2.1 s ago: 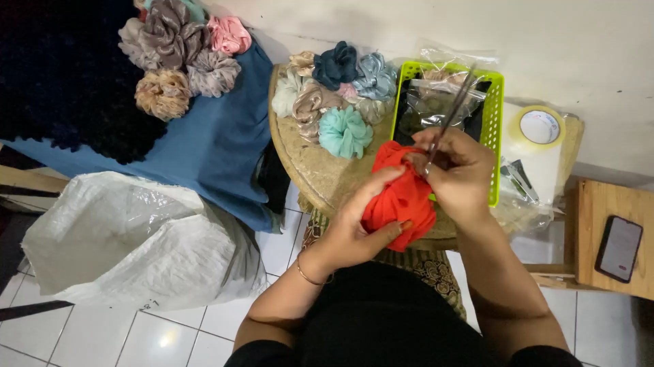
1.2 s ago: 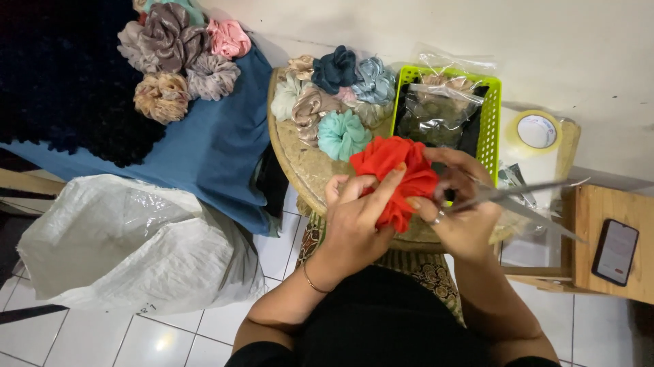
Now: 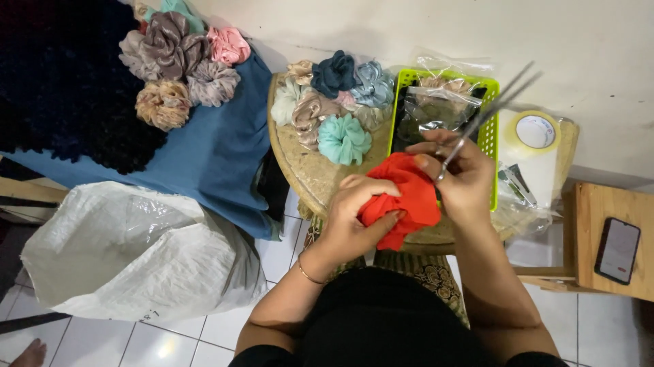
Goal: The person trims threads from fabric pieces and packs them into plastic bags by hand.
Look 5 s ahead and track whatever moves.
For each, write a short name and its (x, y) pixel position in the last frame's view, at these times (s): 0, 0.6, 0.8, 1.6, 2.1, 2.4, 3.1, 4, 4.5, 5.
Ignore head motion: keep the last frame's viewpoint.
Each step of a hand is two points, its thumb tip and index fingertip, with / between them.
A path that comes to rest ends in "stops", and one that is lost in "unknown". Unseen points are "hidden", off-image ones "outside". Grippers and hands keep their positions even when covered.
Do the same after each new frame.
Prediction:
red fabric scrunchie: (403, 200) (401, 203) (398, 192) (395, 187) (397, 185) (395, 175) (394, 187) (391, 183) (398, 174) (406, 179)
metal scissors: (474, 126) (475, 154) (468, 168) (408, 214) (511, 220) (453, 226) (434, 199) (447, 220) (482, 235) (539, 259)
left hand: (400, 214)/(399, 193) (399, 215)/(404, 197) (393, 211)/(402, 179) (390, 209)/(389, 164) (391, 210)/(388, 157) (392, 213)/(384, 154) (383, 212)/(387, 168) (384, 211)/(385, 168) (390, 207)/(379, 165) (396, 213)/(383, 165)
right hand: (411, 159)/(426, 139) (415, 176)/(433, 163) (420, 195)/(441, 175) (403, 238)/(415, 215) (426, 208)/(452, 189) (395, 217)/(411, 211) (418, 216)/(431, 184) (436, 230)/(440, 210) unknown

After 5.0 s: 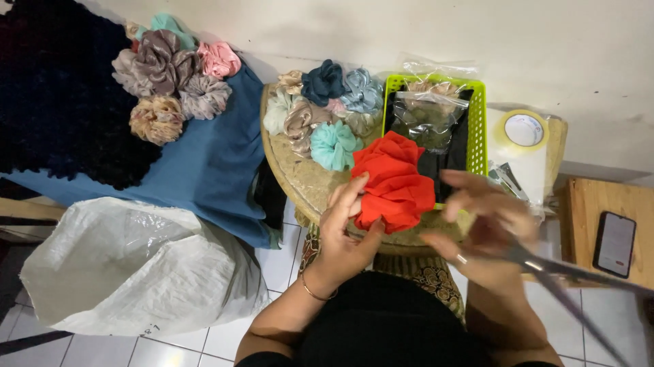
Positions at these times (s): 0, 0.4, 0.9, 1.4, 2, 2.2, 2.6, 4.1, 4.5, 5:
red fabric scrunchie: (392, 183) (381, 183) (367, 178) (364, 170) (369, 171) (369, 172) (386, 180) (386, 183) (397, 187) (405, 179)
metal scissors: (521, 257) (480, 219) (430, 211) (420, 201) (454, 208) (432, 208) (510, 214) (424, 211) (469, 227) (425, 239)
left hand: (385, 217)/(368, 171) (375, 211)/(348, 161) (365, 211)/(341, 169) (365, 209)/(357, 179) (368, 206)/(354, 174) (368, 205)/(352, 172) (378, 212)/(356, 168) (385, 204)/(361, 161) (392, 208)/(371, 167) (387, 207)/(366, 155)
right hand: (431, 239)/(470, 211) (414, 212)/(439, 180) (445, 222)/(461, 198) (436, 212)/(450, 185) (420, 229)/(432, 206) (413, 233)/(435, 200) (428, 212)/(454, 184) (435, 225)/(445, 197) (440, 220)/(447, 202) (389, 233)/(397, 222)

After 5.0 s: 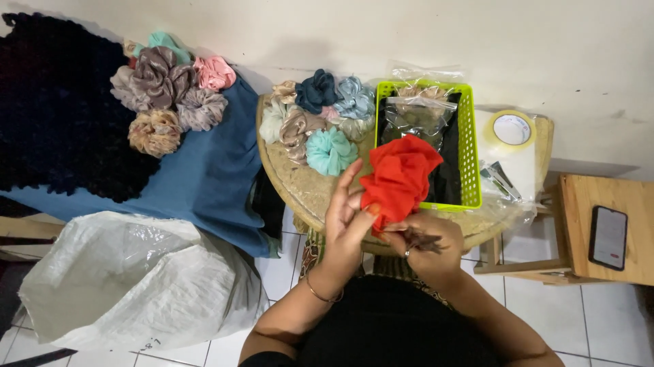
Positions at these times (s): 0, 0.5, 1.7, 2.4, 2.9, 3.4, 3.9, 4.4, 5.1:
red fabric scrunchie: (399, 181) (386, 188) (381, 189) (379, 201) (371, 188) (383, 193) (394, 190) (398, 184) (392, 176)
metal scissors: (421, 241) (404, 209) (413, 195) (411, 201) (485, 192) (459, 158) (473, 167) (420, 208) (439, 225)
left hand: (382, 210)/(360, 160) (382, 213)/(352, 162) (387, 211)/(357, 161) (370, 220)/(365, 171) (378, 221)/(384, 212) (378, 205)/(361, 221) (389, 206)/(393, 183) (393, 201)/(383, 165) (379, 204)/(363, 159)
right hand: (386, 236)/(393, 225) (429, 230)/(426, 196) (389, 191)/(403, 169) (409, 216)/(415, 186) (410, 211)/(428, 175) (400, 184)/(418, 169) (417, 187)/(439, 166) (424, 226)/(426, 210) (392, 215)/(406, 204)

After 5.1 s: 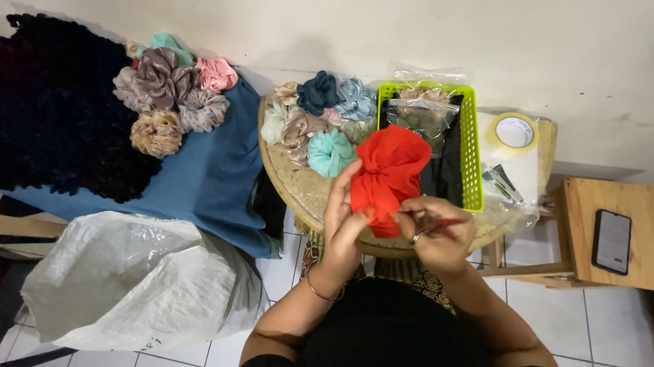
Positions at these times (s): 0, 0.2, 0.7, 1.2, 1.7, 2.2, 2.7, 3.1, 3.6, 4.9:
red fabric scrunchie: (389, 177) (395, 185) (391, 194) (384, 185) (383, 184) (373, 184) (366, 187) (359, 185) (358, 186) (347, 183)
metal scissors: (437, 226) (434, 236) (453, 172) (406, 209) (417, 212) (425, 217) (414, 225) (439, 215) (413, 217) (412, 233)
left hand: (377, 206)/(361, 160) (389, 200)/(365, 168) (384, 206)/(372, 197) (378, 207)/(363, 193) (377, 204)/(357, 192) (366, 205)/(345, 195) (362, 207)/(341, 198) (355, 205)/(333, 198) (353, 206)/(330, 199) (334, 209)/(313, 181)
right hand: (390, 217)/(404, 206) (404, 225)/(408, 212) (423, 173)/(435, 163) (417, 236)/(424, 201) (398, 232)/(415, 206) (394, 237)/(408, 210) (381, 244)/(403, 229) (396, 237)/(409, 216) (383, 236)/(393, 215) (351, 227)/(363, 216)

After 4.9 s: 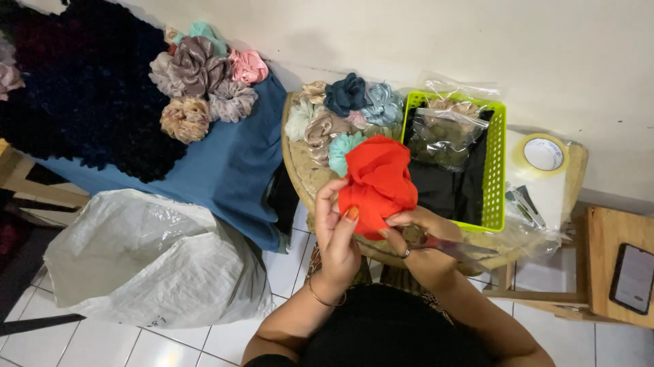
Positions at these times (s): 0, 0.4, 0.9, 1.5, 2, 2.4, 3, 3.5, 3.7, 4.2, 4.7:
red fabric scrunchie: (378, 187) (383, 192) (380, 191) (383, 190) (381, 188) (383, 190) (391, 195) (404, 197) (397, 194) (382, 202) (358, 187)
metal scissors: (437, 245) (463, 235) (437, 207) (526, 238) (461, 252) (485, 259) (494, 248) (500, 211) (461, 221) (477, 217) (413, 271)
left hand: (363, 211)/(345, 181) (384, 217)/(362, 194) (376, 216)/(354, 195) (378, 219)/(359, 199) (379, 216)/(356, 189) (385, 211)/(351, 189) (390, 219)/(367, 200) (394, 223)/(396, 197) (388, 218)/(404, 206) (354, 212)/(354, 194) (307, 185)/(323, 174)
right hand: (375, 231)/(389, 222) (400, 208)/(419, 179) (411, 214)/(430, 187) (435, 214)/(463, 184) (401, 231)/(407, 212) (403, 233)/(418, 219) (408, 221)/(429, 209) (424, 196)/(449, 183) (422, 219)/(444, 188) (437, 225)/(461, 233) (409, 296)/(417, 276)

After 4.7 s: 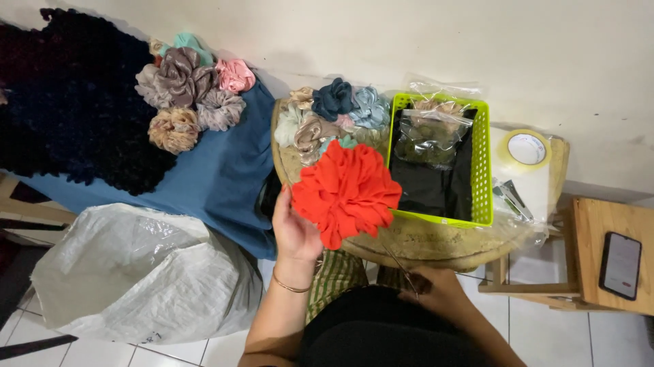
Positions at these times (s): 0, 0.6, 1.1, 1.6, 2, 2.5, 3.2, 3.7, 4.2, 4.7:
red fabric scrunchie: (345, 193) (326, 218) (344, 241) (303, 226) (314, 191) (331, 207) (318, 206) (316, 212) (340, 208) (358, 211)
metal scissors: (405, 273) (393, 241) (353, 269) (346, 203) (363, 206) (362, 204) (360, 202) (360, 202) hidden hidden
left hand: (294, 193)/(310, 181) (321, 216)/(312, 191) (344, 249)/(340, 229) (293, 230)/(280, 201) (297, 192)/(289, 172) (324, 210)/(309, 188) (299, 209)/(298, 195) (301, 213)/(295, 198) (327, 208)/(322, 193) (345, 210)/(340, 193)
right hand: (403, 298)/(409, 278) (375, 253)/(385, 235) (355, 272)/(353, 256) (359, 220)/(359, 214) (365, 221)/(361, 205) (350, 234)/(345, 213) (509, 249)/(517, 247) (494, 248)/(503, 249) (497, 243)/(505, 240) (490, 228)/(494, 221)

